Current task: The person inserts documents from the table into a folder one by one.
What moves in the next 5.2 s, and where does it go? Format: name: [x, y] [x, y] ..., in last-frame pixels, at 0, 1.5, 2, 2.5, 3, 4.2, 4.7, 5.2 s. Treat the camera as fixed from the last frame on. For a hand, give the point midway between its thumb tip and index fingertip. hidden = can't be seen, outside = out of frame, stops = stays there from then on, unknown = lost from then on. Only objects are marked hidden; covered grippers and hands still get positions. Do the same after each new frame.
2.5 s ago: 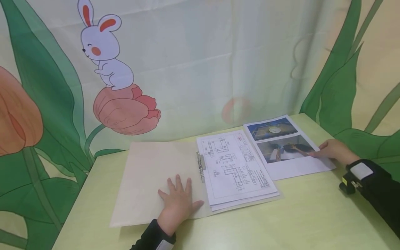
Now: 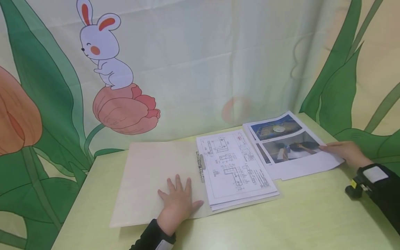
photo sheet with blue-toned pictures: [291, 142] [291, 141] [285, 140] [278, 142] [271, 145] [254, 152] [248, 153] [243, 157]
right hand: [320, 145] [320, 149] [313, 148] [305, 148] [298, 149] [277, 155] [272, 155] [266, 155]

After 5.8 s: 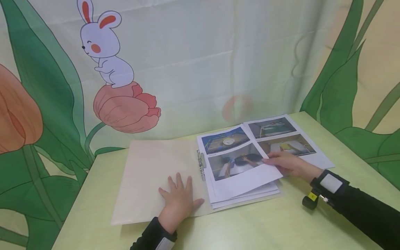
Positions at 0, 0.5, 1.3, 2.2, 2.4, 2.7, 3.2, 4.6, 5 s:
right hand: [261, 159] [258, 162] [256, 165] [267, 166] [272, 163] [282, 156] [294, 149] unknown

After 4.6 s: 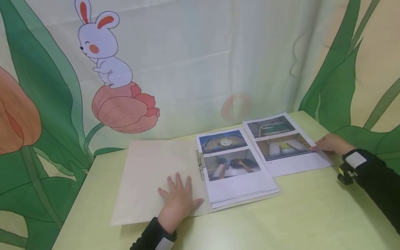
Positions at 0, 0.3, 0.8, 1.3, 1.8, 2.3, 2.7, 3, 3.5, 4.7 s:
photo sheet with green and yellow pictures: hidden [284, 142] [284, 142] [285, 142] [287, 141] [291, 141] [292, 140] [294, 138] [293, 137] [282, 134]

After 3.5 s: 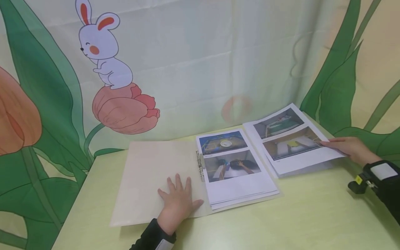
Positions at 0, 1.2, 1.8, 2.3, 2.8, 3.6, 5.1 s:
photo sheet with green and yellow pictures: [294, 138] [282, 135] [275, 137] [268, 139] [261, 142] [250, 150] [238, 162]
right hand: [323, 141] [311, 141] [303, 142] [296, 142] [287, 144] [274, 148] [261, 162]

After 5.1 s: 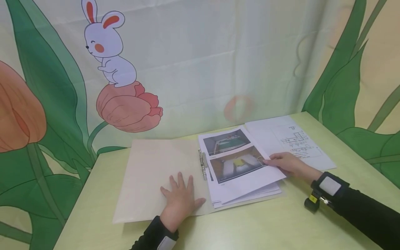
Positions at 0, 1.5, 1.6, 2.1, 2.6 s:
right hand: [263, 162] [259, 166] [260, 166] [271, 165] [288, 155]

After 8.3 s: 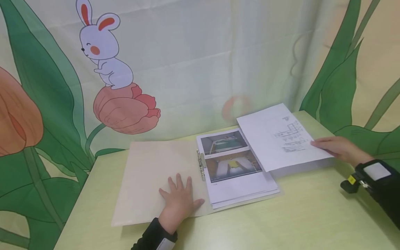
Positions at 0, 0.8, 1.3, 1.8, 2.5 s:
white sheet with small technical diagram: [283, 135] [272, 137] [265, 139] [260, 142] [251, 146]
right hand: [310, 142] [298, 142] [289, 142] [284, 144] [275, 146]

